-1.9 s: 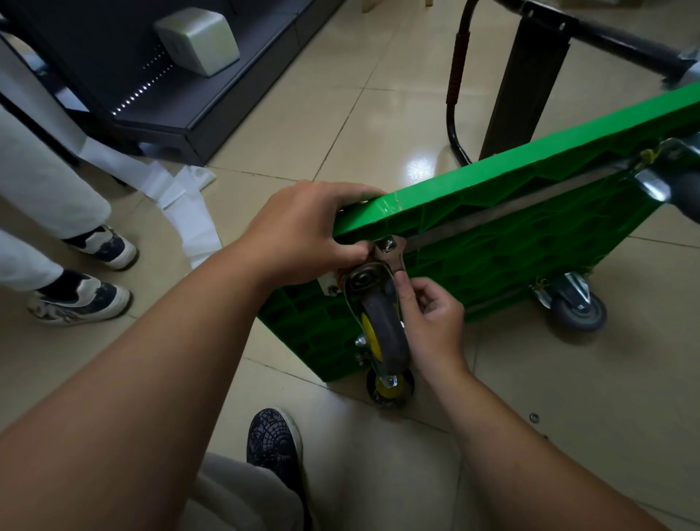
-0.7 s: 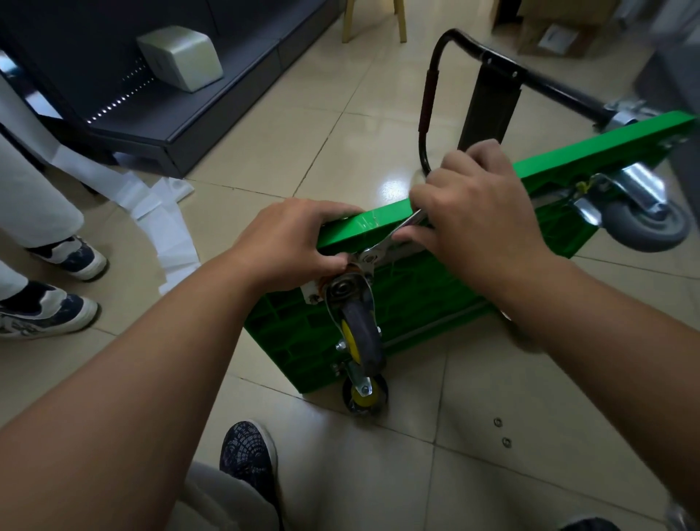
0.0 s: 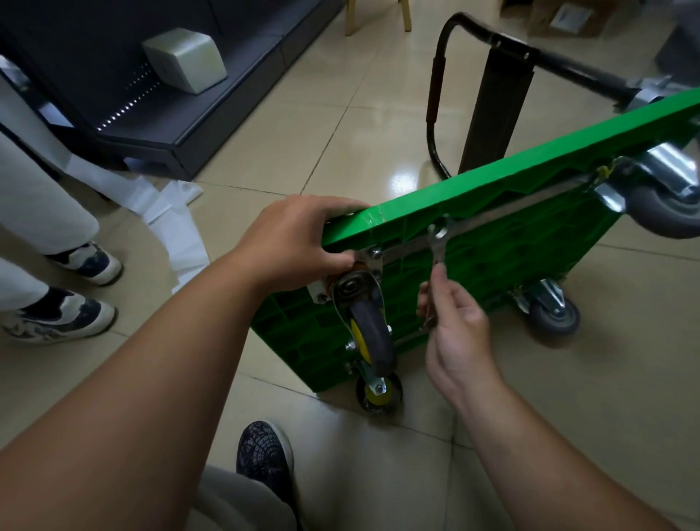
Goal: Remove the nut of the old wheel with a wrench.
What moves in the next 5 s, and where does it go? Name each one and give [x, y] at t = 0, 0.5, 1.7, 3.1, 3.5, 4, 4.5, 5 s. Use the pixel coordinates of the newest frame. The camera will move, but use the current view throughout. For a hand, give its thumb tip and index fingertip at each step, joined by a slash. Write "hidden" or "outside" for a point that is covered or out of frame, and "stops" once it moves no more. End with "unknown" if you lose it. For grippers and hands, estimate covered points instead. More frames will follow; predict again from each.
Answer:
silver open-end wrench: [437, 274] [387, 294] [425, 220] [390, 292] [422, 265] [409, 212] [470, 240] [391, 293]
right hand: [435, 273]/[424, 292] [383, 279]/[373, 293] [409, 229]/[447, 204] [387, 276]/[383, 288] [408, 260]/[425, 264] [395, 225]/[423, 189] [468, 227]/[464, 247] [384, 279]/[382, 294]

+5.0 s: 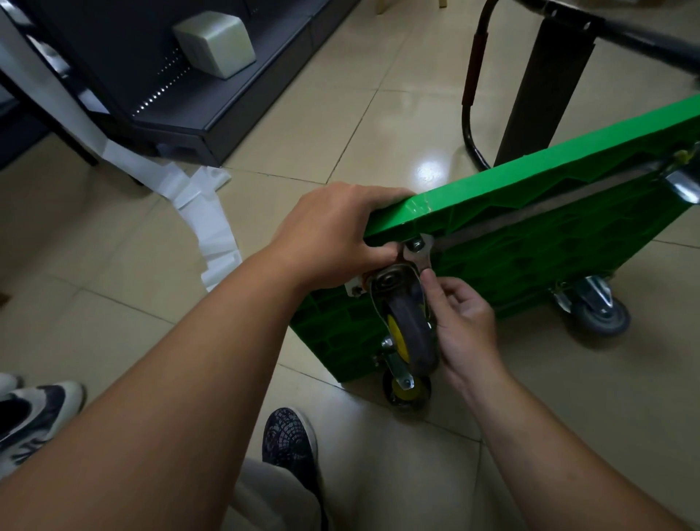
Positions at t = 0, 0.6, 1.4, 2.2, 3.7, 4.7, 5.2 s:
silver open-end wrench: [431, 288] [453, 266] [470, 195] [446, 288] [457, 286] [468, 244] [520, 243]
right hand: [425, 273]/[420, 288] [438, 258]/[450, 263] [451, 218]/[486, 180] [438, 278]/[442, 285] [452, 277]/[454, 286] [451, 245]/[474, 241] [515, 234]/[519, 240]

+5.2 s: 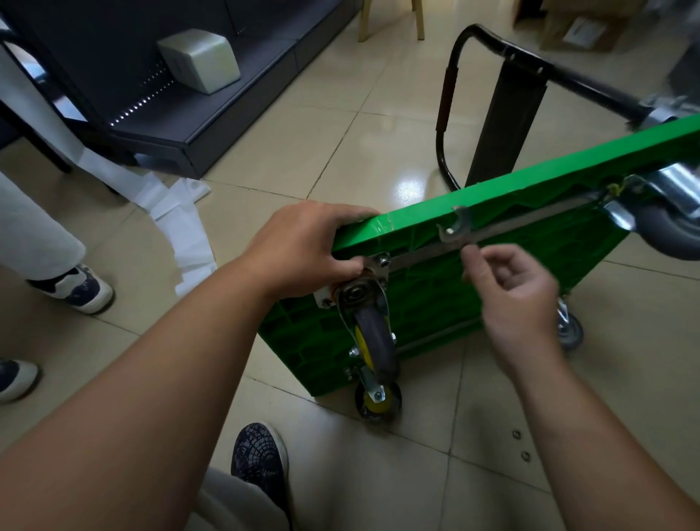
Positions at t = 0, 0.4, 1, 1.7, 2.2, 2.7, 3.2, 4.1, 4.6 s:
silver open-end wrench: [472, 263] [419, 294] [413, 301] [429, 259] [451, 274] [397, 304] [413, 291] [442, 290] [397, 300]
right hand: [467, 255]/[472, 260] [410, 284]/[415, 291] [400, 291]/[405, 296] [415, 264]/[438, 260] [440, 263]/[445, 271] [385, 291]/[384, 301] [400, 283]/[408, 289] [436, 279]/[437, 288] [388, 288]/[386, 292]

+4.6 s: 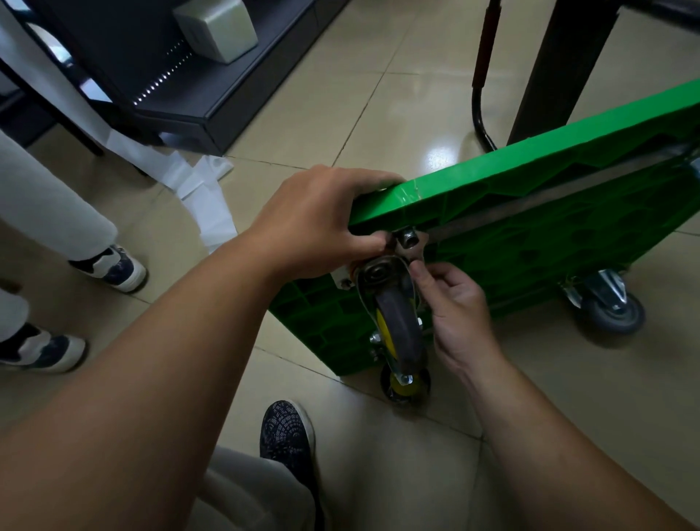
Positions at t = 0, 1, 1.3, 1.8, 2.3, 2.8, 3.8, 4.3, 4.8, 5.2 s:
silver open-end wrench: [427, 280] [486, 233] [514, 310] [501, 394] [477, 413] stops
right hand: [416, 267]/[414, 271] [465, 244]/[490, 228] [511, 294]/[514, 306] [502, 405]/[504, 401] [476, 431]/[476, 420] [477, 433]/[478, 430] [412, 238]/[426, 247] [401, 243]/[421, 245] [411, 235]/[424, 240] [402, 244]/[418, 247]

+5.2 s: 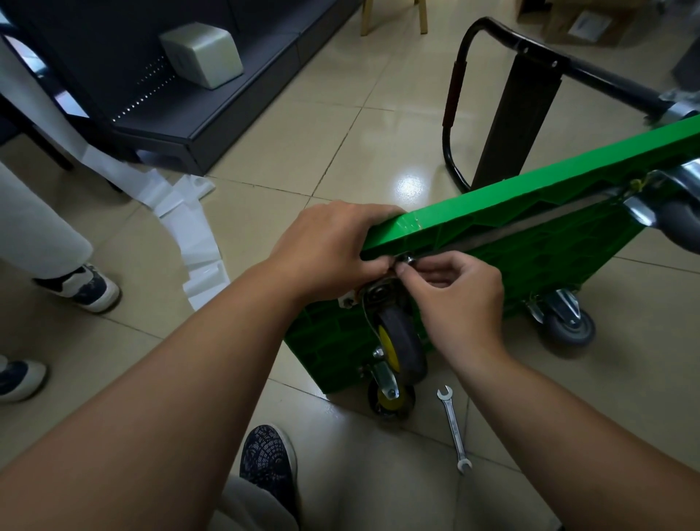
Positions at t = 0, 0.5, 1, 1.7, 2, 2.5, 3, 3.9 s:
small silver hex nut: [407, 261] [408, 261] [410, 262] [409, 266] [480, 327] [499, 402] [501, 401] [504, 391]
left hand: [391, 253]/[410, 203] [393, 253]/[409, 204] [390, 252]/[408, 200] [389, 253]/[407, 203] [384, 248]/[401, 198] stops
right hand: [400, 264]/[414, 267] [401, 261]/[418, 258] [400, 264]/[417, 265] [409, 276]/[416, 270] [470, 337]/[478, 333] [492, 419]/[497, 424] [495, 426]/[501, 431] [451, 432]/[462, 429]

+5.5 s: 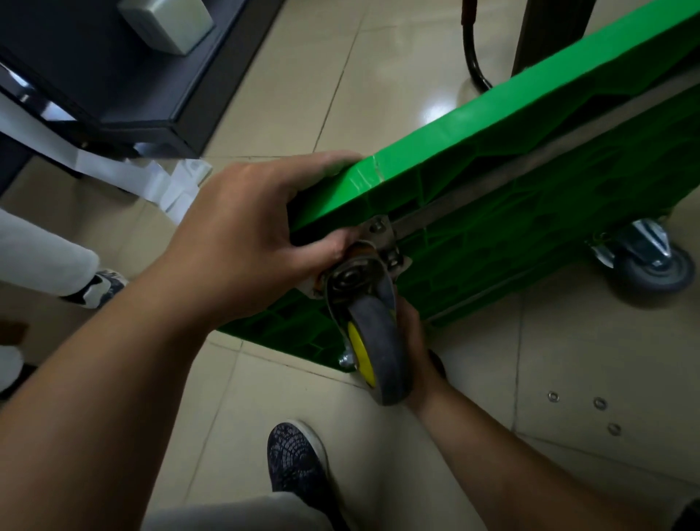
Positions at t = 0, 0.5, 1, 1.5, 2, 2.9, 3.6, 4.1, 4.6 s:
silver open-end wrench: [401, 307] [398, 307] [395, 304] [404, 306] [420, 298] [456, 231] [495, 280] [408, 301] [412, 297]
small silver hex nut: [394, 261] [392, 260] [390, 260] [389, 260] [396, 258] [407, 256] [410, 253] [402, 253] [401, 251]
left hand: [355, 233]/[367, 160] [352, 232]/[363, 156] [352, 232]/[360, 155] [351, 232]/[358, 155] [355, 227]/[358, 148] [369, 225]/[377, 143] [367, 227]/[385, 142] [372, 222]/[377, 144] [370, 218]/[375, 144]
right hand: [364, 301]/[343, 308] [372, 290]/[355, 328] [366, 292]/[358, 313] [392, 281]/[390, 318] [409, 277]/[424, 320] [438, 240]/[516, 234] [490, 258]/[492, 325] [391, 274]/[374, 318] [397, 271]/[393, 322]

